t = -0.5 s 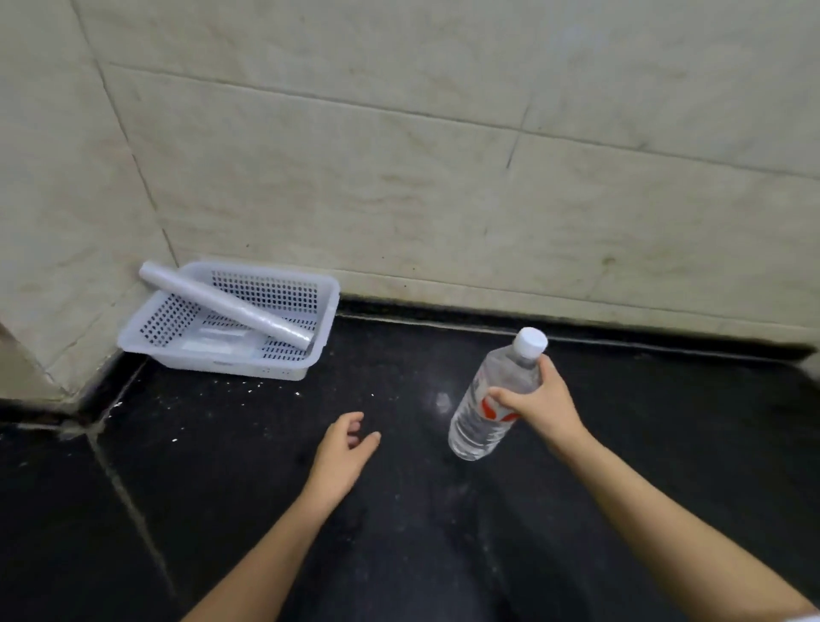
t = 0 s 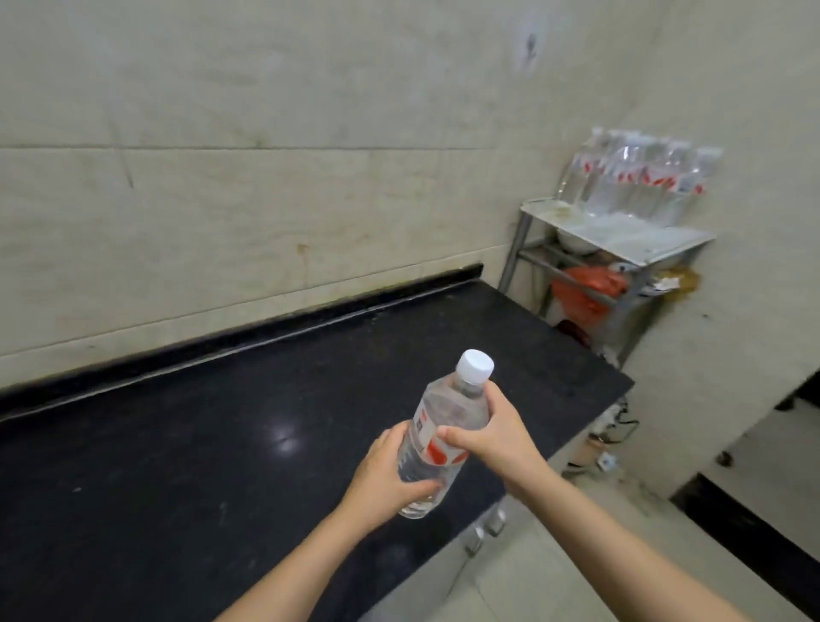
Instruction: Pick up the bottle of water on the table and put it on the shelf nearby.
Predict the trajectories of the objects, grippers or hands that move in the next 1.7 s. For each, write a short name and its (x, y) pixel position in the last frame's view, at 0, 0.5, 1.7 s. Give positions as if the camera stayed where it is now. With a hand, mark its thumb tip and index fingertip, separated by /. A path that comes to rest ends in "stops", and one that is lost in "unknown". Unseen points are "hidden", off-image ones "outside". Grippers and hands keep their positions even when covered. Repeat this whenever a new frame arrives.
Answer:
clear water bottle with white cap and red label: (443, 437) (682, 430) (681, 183)
left hand: (443, 487)/(431, 431) (680, 476)/(659, 430) (675, 250)/(663, 232)
right hand: (434, 435)/(448, 386) (697, 424)/(686, 387) (682, 170)/(688, 158)

